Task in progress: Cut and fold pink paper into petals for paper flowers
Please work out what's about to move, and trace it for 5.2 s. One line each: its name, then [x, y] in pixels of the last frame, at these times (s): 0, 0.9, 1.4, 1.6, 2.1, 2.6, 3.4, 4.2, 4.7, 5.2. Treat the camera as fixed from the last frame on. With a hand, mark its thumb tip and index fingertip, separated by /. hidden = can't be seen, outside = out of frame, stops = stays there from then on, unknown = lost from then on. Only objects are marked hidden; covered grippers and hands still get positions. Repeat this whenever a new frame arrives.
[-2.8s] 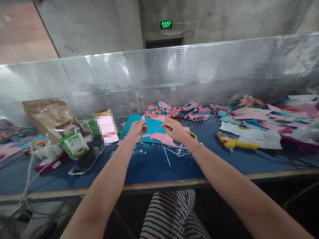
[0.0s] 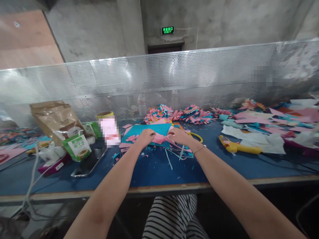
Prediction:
pink paper piece: [160, 138] [162, 126] [163, 131] [162, 129] [162, 128] [158, 127] [161, 126] stops
left hand: [154, 135]/[157, 137] [158, 130]/[156, 125] [163, 132]/[160, 132] [162, 130]/[158, 131] [160, 128]/[159, 128] [160, 126]/[160, 125] [163, 129]/[163, 126] [161, 128]/[162, 127] stops
right hand: [170, 135]/[167, 136] [170, 128]/[170, 126] [168, 127]/[166, 122] [167, 129]/[167, 122] [167, 126]/[164, 122] [164, 129]/[157, 128] [165, 126]/[166, 123] [166, 125]/[166, 125] stops

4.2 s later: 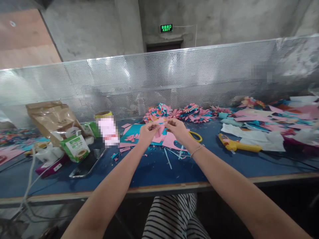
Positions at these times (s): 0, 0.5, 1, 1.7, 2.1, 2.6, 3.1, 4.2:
right hand: [165, 123]/[165, 124] [165, 123]/[166, 123] [166, 123]/[167, 123] [167, 122]/[167, 123] [166, 122]/[167, 124] [166, 123]/[166, 125] [164, 125]/[165, 127] [161, 132]/[164, 133]

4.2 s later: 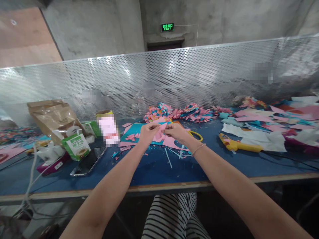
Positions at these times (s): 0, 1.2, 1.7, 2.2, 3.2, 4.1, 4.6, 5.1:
pink paper piece: [160, 129] [159, 125] [157, 124] [152, 120] stops
red and yellow scissors: [190, 133] [178, 125] [182, 131] [178, 131] [165, 130] stops
left hand: [160, 127]/[161, 126] [159, 130]/[157, 126] [157, 128]/[153, 126] [152, 123]/[149, 125] [153, 121]/[154, 123] [152, 122]/[152, 124] stops
right hand: [162, 131]/[165, 133] [179, 128]/[180, 126] [183, 133]/[188, 135] unknown

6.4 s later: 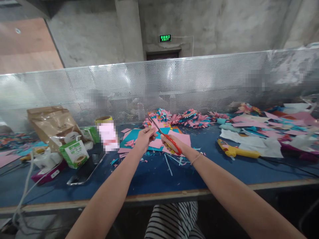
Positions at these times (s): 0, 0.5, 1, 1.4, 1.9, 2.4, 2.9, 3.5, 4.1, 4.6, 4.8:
pink paper piece: [154, 125] [154, 128] [158, 132] [162, 134] [161, 135] [161, 134] [158, 139] [158, 138] [160, 135] stops
red and yellow scissors: [164, 136] [168, 135] [174, 145] stops
left hand: [157, 128]/[154, 133] [156, 129]/[155, 131] [159, 133]/[157, 132] [162, 133]/[161, 135] [161, 135]/[161, 135] [161, 133]/[160, 133] [159, 131]/[155, 134] [158, 132]/[154, 135] [161, 135]/[160, 132] stops
right hand: [160, 134]/[164, 143] [164, 137]/[169, 140] [164, 134]/[163, 136] [162, 135]/[168, 138] [164, 131]/[164, 134] [164, 135]/[166, 137] [163, 138]/[164, 140] [160, 141]/[160, 137] [166, 135]/[162, 134] [164, 136]/[164, 134] [165, 136]/[166, 135]

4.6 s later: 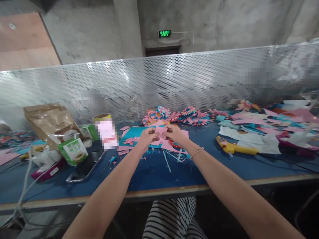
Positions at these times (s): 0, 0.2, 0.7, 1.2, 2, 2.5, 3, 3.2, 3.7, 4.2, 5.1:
right hand: [163, 134]/[163, 132] [164, 133]/[165, 133] [164, 132]/[166, 132] [165, 135]/[163, 132] [166, 132]/[160, 129] [163, 131]/[163, 130] [163, 130]/[164, 130] [163, 130]/[164, 130] [164, 129]/[165, 131] [165, 127]/[165, 129] [163, 131]/[165, 133]

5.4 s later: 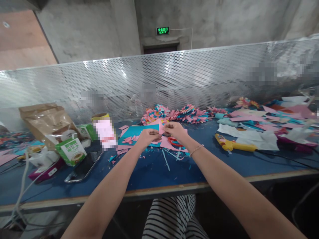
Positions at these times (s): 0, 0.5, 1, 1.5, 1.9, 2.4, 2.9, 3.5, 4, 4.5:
left hand: [164, 136]/[160, 134] [163, 137]/[159, 135] [157, 129]/[157, 130] [159, 130]/[158, 132] [162, 135]/[160, 136] [164, 137]/[162, 138] [165, 135]/[162, 137] [163, 134]/[161, 135] [161, 132]/[159, 133] [160, 129]/[161, 133]
right hand: [162, 129]/[164, 130] [163, 129]/[163, 130] [161, 132]/[160, 133] [161, 131]/[161, 133] [160, 131]/[163, 133] [160, 131]/[165, 133] [166, 123]/[168, 125] [164, 126]/[165, 127] [163, 128]/[164, 129] [165, 131]/[165, 131]

